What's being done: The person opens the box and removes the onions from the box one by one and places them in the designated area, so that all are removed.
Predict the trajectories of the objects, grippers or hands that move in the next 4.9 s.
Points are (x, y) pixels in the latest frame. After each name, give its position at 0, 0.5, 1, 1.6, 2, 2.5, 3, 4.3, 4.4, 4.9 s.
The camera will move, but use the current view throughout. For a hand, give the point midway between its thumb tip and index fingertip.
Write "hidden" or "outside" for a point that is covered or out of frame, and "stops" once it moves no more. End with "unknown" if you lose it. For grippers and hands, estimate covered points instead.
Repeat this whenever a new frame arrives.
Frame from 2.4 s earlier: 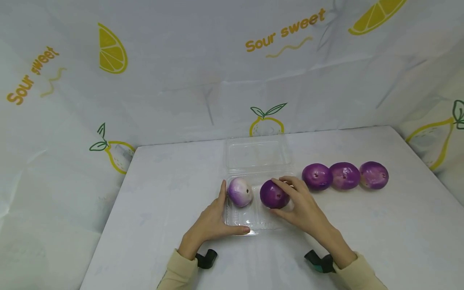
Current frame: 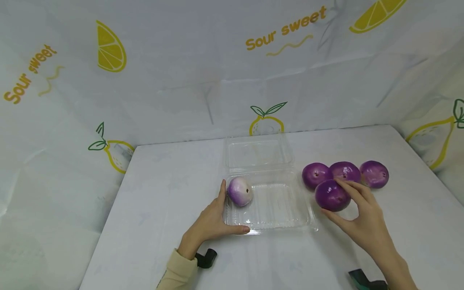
right hand: (337, 199) (342, 199) (345, 198) (347, 198) (347, 197) (348, 197) (347, 197) (332, 192) (327, 191) (303, 185)

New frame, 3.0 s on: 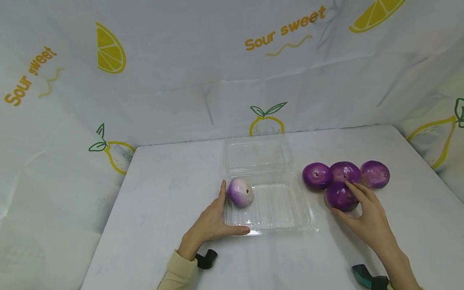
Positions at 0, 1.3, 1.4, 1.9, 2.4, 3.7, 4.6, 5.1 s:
right hand: (348, 197) (333, 193) (328, 191) (303, 186) (273, 184) (249, 189) (246, 191) (245, 195)

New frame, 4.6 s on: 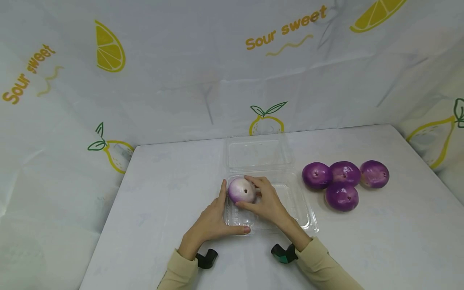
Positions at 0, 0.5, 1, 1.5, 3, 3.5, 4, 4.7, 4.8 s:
pale white and purple onion: (242, 192) (243, 194) (243, 194) (243, 194) (259, 194) (276, 192) (301, 189) (343, 187) (351, 187)
right hand: (246, 191) (245, 194) (245, 195) (246, 194) (262, 196) (279, 195) (304, 193) (348, 190) (356, 190)

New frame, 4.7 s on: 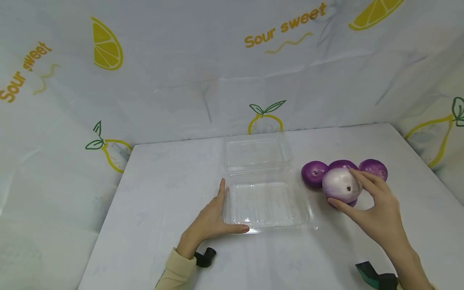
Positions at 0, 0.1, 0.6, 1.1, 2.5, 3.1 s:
pale white and purple onion: (342, 185) (350, 186) (377, 188) (380, 193) (375, 199) (374, 197)
right hand: (347, 189) (355, 188) (385, 189) (389, 193) (381, 200) (379, 198)

